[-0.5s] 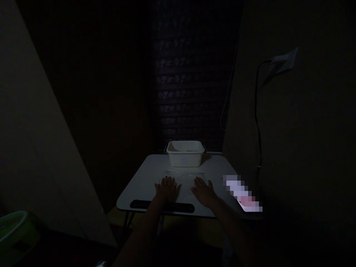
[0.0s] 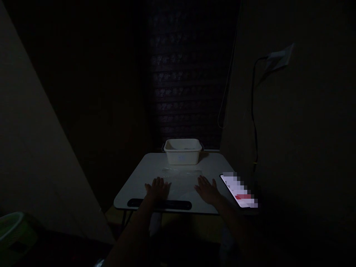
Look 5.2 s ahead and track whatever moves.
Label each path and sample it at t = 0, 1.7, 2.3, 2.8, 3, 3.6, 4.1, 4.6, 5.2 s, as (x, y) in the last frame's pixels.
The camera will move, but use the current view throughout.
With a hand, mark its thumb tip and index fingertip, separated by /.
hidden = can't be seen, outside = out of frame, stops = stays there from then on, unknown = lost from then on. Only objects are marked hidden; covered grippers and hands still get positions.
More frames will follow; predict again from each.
left hand: (168, 188)/(167, 182) (171, 189)/(171, 183) (177, 187)/(173, 185) (172, 190)/(168, 183) (165, 189)/(159, 182) (173, 188)/(168, 182) (172, 187)/(170, 181) (171, 187)/(169, 179) (174, 186)/(174, 181)

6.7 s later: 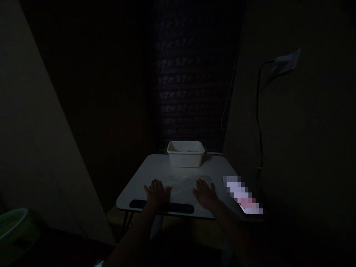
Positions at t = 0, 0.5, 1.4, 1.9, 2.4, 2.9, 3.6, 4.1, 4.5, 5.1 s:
left hand: (169, 188)/(161, 182) (187, 200)/(186, 191) (174, 192)/(173, 184) (178, 198)/(179, 192) (169, 190)/(164, 184) (173, 201)/(178, 193) (182, 195)/(179, 186) (188, 196)/(183, 188) (176, 194)/(175, 188) unknown
right hand: (193, 190)/(196, 182) (192, 189)/(197, 181) (192, 186)/(199, 179) (199, 190)/(205, 182) (198, 189)/(202, 181) (194, 191)/(199, 182) (190, 187)/(193, 178) (191, 184)/(193, 176) (192, 197)/(193, 187) (194, 195)/(196, 185)

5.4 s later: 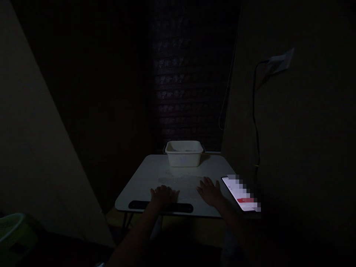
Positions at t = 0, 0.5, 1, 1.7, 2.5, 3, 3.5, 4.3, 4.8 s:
left hand: (175, 193)/(171, 190) (175, 190)/(172, 184) (175, 188)/(171, 182) (174, 188)/(172, 182) (173, 186)/(170, 181) (173, 185)/(173, 183) (175, 186)/(174, 183) stops

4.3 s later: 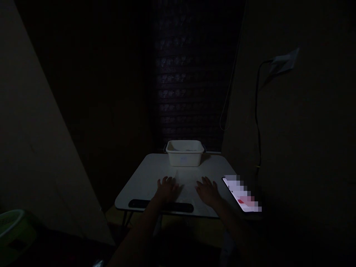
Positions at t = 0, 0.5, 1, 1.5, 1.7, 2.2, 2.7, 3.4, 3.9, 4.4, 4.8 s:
left hand: (177, 186)/(176, 182) (176, 186)/(176, 183) (176, 188)/(177, 183) (176, 187)/(176, 183) (178, 188)/(178, 181) (179, 187)/(178, 184) (179, 186)/(176, 186) (171, 187)/(172, 185) (164, 184)/(163, 183) (169, 181)/(166, 182) (170, 178)/(168, 179)
right hand: (197, 188)/(197, 183) (195, 187)/(195, 183) (195, 187)/(195, 183) (195, 186)/(196, 183) (196, 188)/(198, 189) (198, 190)/(198, 186) (201, 190)/(202, 187) (203, 189)/(203, 188) (204, 182)/(205, 183) (204, 179)/(203, 177) (197, 172)/(197, 171)

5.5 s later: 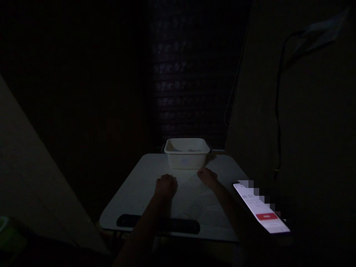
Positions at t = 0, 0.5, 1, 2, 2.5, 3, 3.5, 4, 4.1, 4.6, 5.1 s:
clear plastic bag: (187, 191) (189, 193) (190, 194) (190, 197) (192, 197) (191, 197) stops
left hand: (177, 181)/(175, 181) (182, 186)/(179, 185) (183, 185)/(181, 184) (183, 186)/(181, 183) (185, 184)/(184, 183) (184, 185)/(182, 184) (186, 182)/(184, 182) (191, 188)/(192, 184) (192, 189)/(195, 185) (192, 186)/(192, 182) (185, 185)/(183, 184)
right hand: (199, 171)/(199, 174) (198, 176)/(195, 178) (197, 186)/(196, 188) (198, 200)/(202, 193) (205, 190)/(204, 191) (205, 192)/(204, 193) (203, 199)/(202, 195) (199, 196)/(200, 192) (199, 195)/(200, 192) (206, 190)/(204, 189) (204, 195)/(200, 196)

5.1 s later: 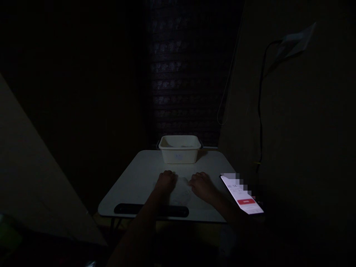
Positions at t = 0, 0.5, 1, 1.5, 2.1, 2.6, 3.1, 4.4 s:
left hand: (177, 178)/(176, 178) (177, 178)/(177, 176) (178, 186)/(178, 177) (182, 189)/(181, 179) (178, 188)/(179, 179) (176, 187)/(175, 179) (176, 188)/(175, 179) (178, 188)/(178, 179)
right hand: (194, 186)/(190, 187) (195, 188)/(194, 189) (198, 184)/(197, 175) (196, 182)/(197, 174) (195, 185)/(194, 174) (194, 187)/(190, 182) (193, 192)/(189, 191) (183, 186)/(180, 179)

